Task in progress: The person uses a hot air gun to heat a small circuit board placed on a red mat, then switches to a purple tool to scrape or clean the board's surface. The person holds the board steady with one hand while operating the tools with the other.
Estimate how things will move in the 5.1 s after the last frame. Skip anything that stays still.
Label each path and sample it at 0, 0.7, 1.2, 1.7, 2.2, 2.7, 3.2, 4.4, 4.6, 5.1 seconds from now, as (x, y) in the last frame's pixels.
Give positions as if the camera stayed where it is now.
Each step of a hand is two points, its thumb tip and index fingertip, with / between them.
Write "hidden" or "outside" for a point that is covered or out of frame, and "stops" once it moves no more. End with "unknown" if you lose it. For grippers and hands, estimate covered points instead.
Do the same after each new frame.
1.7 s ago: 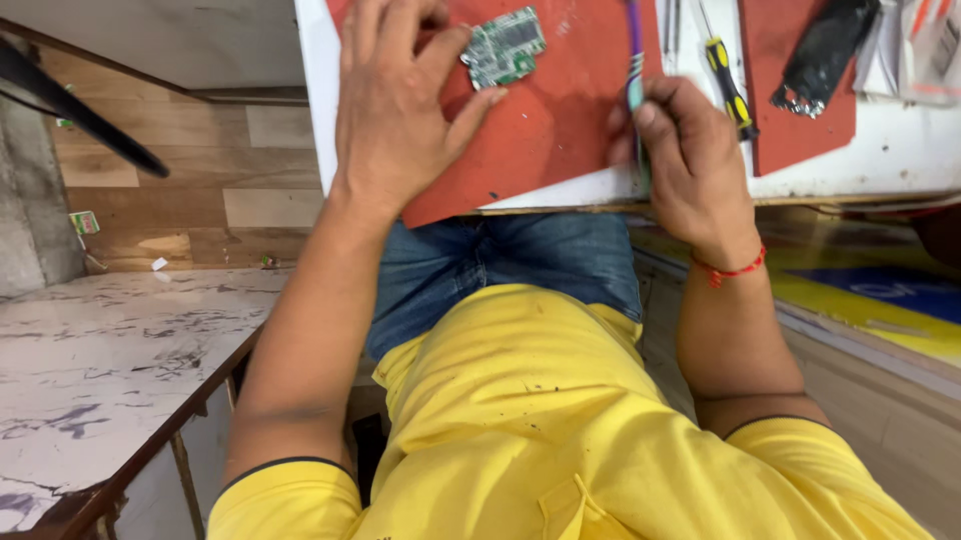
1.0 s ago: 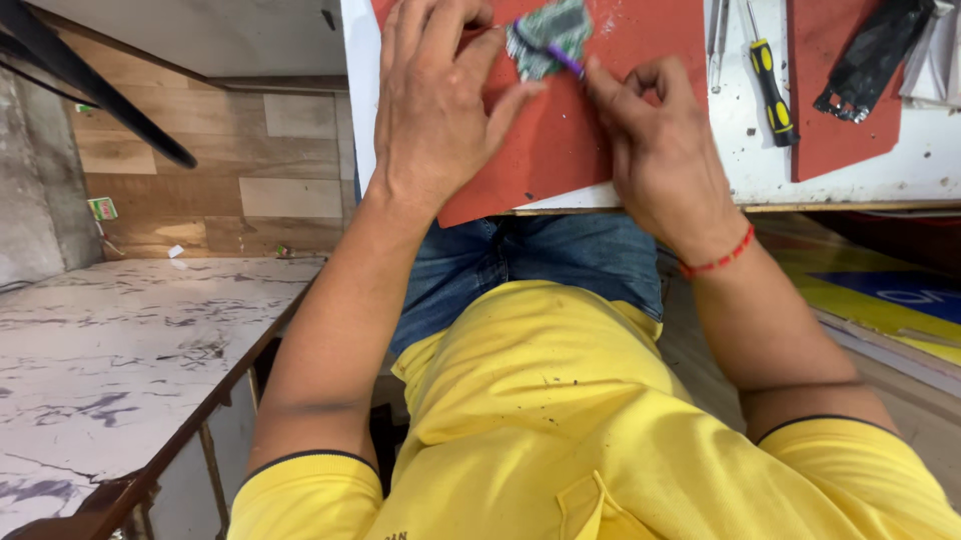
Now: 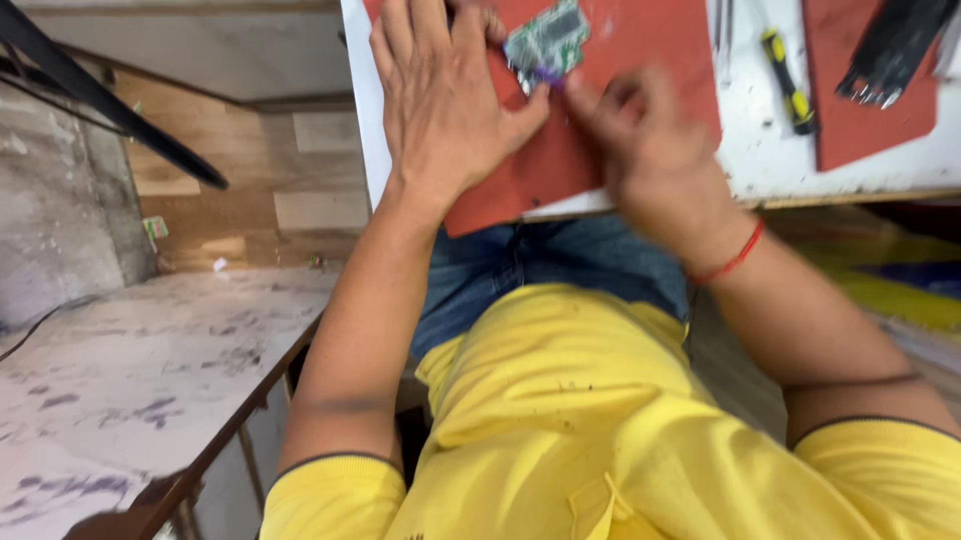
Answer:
purple toothbrush: (559, 83) (584, 39) (569, 79) (575, 62) (588, 22) (557, 84) (559, 69) (573, 51) (567, 62) (591, 39)
left hand: (541, 84)/(486, 37) (533, 91)/(493, 43) (536, 88)/(482, 6) (534, 83)/(495, 26) (535, 89)/(500, 50) (535, 85)/(496, 36) (536, 87)/(491, 47) (521, 95)/(486, 59) (520, 93)/(491, 51) (526, 101)/(489, 58)
right hand: (617, 101)/(575, 45) (632, 115)/(588, 64) (613, 117)/(576, 67) (623, 113)/(593, 66) (625, 106)/(578, 46) (635, 119)/(589, 63) (623, 114)/(583, 55) (622, 122)/(586, 66) (616, 115)/(581, 61) (632, 127)/(584, 70)

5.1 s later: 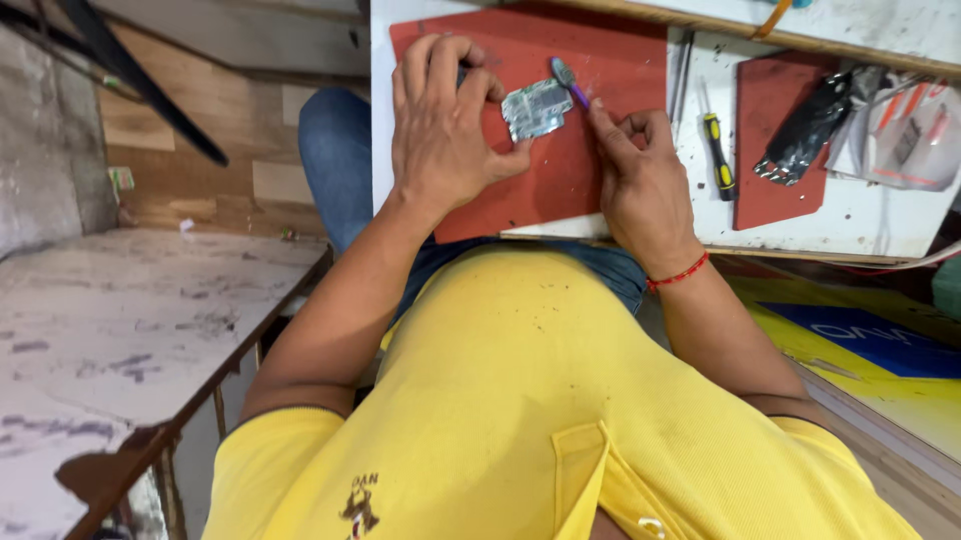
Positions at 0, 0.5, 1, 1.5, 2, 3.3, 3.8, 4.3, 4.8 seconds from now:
purple toothbrush: (583, 100) (575, 94) (569, 82) (539, 99) (573, 92) (567, 107) (574, 82) (561, 133) (561, 110)
left hand: (522, 143)/(495, 104) (524, 135)/(494, 98) (531, 131)/(505, 90) (528, 139)/(502, 74) (526, 134)/(500, 92) (530, 130)/(508, 83) (532, 131)/(505, 79) (529, 137)/(507, 79) (530, 141)/(503, 111)
right hand: (609, 178)/(574, 126) (605, 177)/(577, 125) (602, 157)/(574, 105) (583, 168)/(552, 119) (602, 166)/(566, 109) (595, 152)/(564, 93) (608, 161)/(575, 108) (603, 172)/(572, 123) (603, 177)/(572, 124)

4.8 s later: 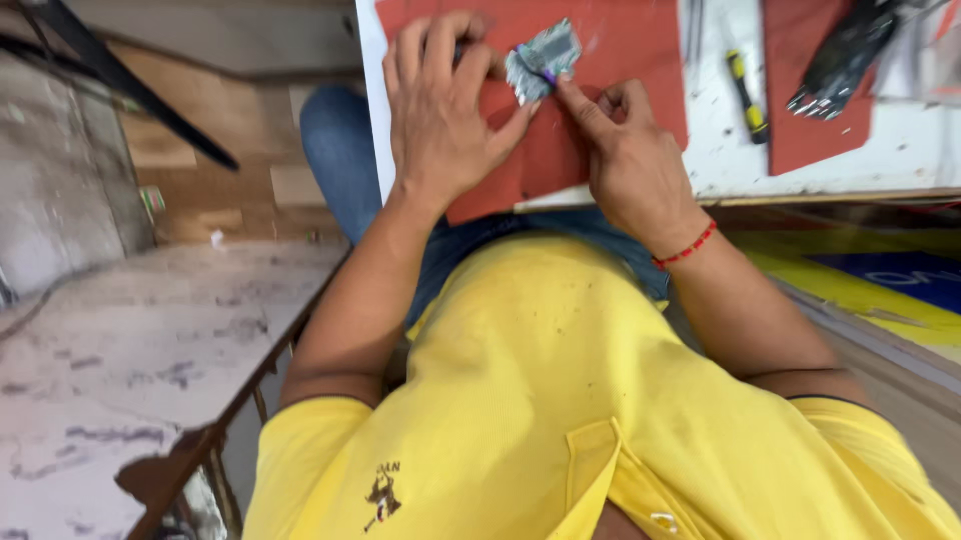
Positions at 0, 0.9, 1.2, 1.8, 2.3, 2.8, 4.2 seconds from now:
purple toothbrush: (551, 78) hidden hidden hidden hidden (582, 85) (568, 90)
left hand: (522, 116)/(488, 87) (691, 299)/(701, 201) (472, 212)/(449, 163) (440, 200)/(418, 161) (612, 191)/(622, 164) (521, 115)/(495, 57) (522, 119)/(501, 74)
right hand: (603, 145)/(563, 92) (685, 209)/(702, 191) (701, 230)/(713, 213) (633, 252)/(641, 233) (671, 258)/(672, 242) (602, 140)/(597, 75) (606, 137)/(574, 82)

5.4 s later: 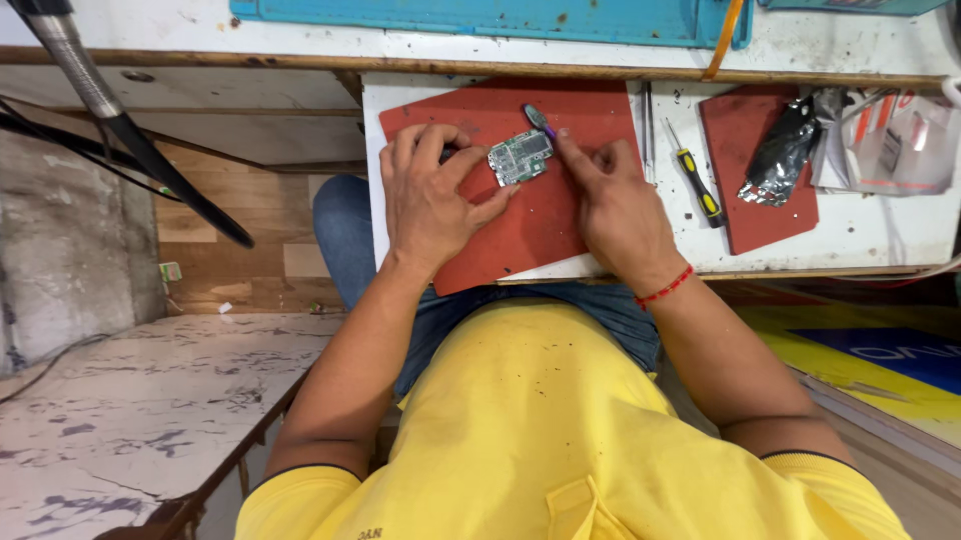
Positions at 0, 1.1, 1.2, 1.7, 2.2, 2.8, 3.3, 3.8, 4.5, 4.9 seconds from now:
purple toothbrush: (553, 135) (546, 159) (535, 187) (523, 193) (516, 176) (547, 148) (541, 147) (534, 170) (529, 186) (546, 161)
right hand: (579, 203)/(541, 149) (589, 226)/(550, 179) (592, 233)/(550, 180) (582, 220)/(539, 172) (576, 223)/(531, 175) (581, 221)/(538, 173) (579, 214)/(539, 171) (577, 216)/(539, 170) (584, 230)/(544, 182) (584, 222)/(544, 176)

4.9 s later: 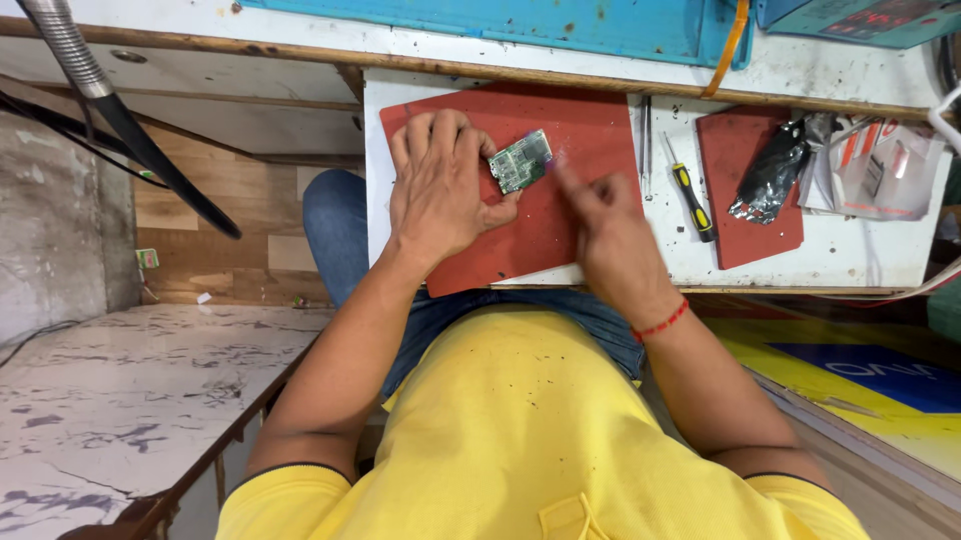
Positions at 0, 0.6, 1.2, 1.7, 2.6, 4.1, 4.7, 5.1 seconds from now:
purple toothbrush: (551, 162) (535, 169) (527, 147) (553, 147) (551, 154) (533, 189) (538, 167) (549, 148)
right hand: (585, 225)/(548, 177) (582, 209)/(555, 160) (580, 212)/(542, 161) (588, 218)/(548, 164) (586, 209)/(548, 162) (594, 221)/(553, 174) (581, 224)/(543, 173) (582, 207)/(548, 153)

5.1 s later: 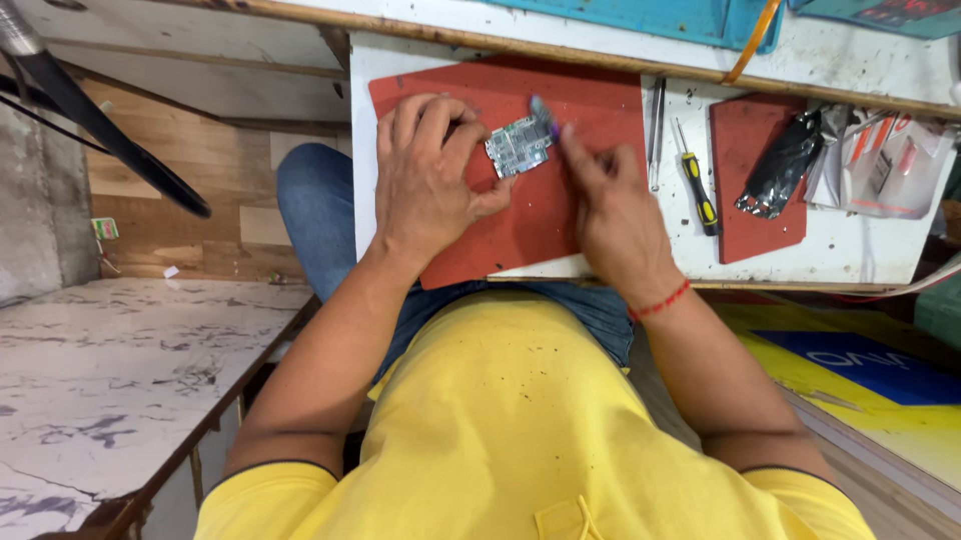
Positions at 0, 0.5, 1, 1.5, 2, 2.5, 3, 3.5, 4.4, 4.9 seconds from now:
purple toothbrush: (554, 131) (552, 127) (531, 157) (554, 136) (555, 113) (537, 128) (554, 134) (547, 115) (543, 121) (518, 127)
left hand: (502, 177)/(481, 135) (501, 178)/(481, 135) (500, 179)/(480, 139) (499, 177)/(479, 138) (499, 176)/(479, 137) (503, 179)/(480, 133) (501, 178)/(478, 137) (507, 178)/(475, 141) (507, 178)/(477, 142) (497, 187)/(493, 155)
right hand: (588, 195)/(554, 137) (586, 191)/(553, 136) (583, 198)/(553, 143) (592, 204)/(554, 149) (584, 191)/(549, 139) (573, 201)/(537, 148) (586, 200)/(549, 146) (581, 180)/(549, 129) (575, 183)/(536, 131) (565, 178)/(517, 126)

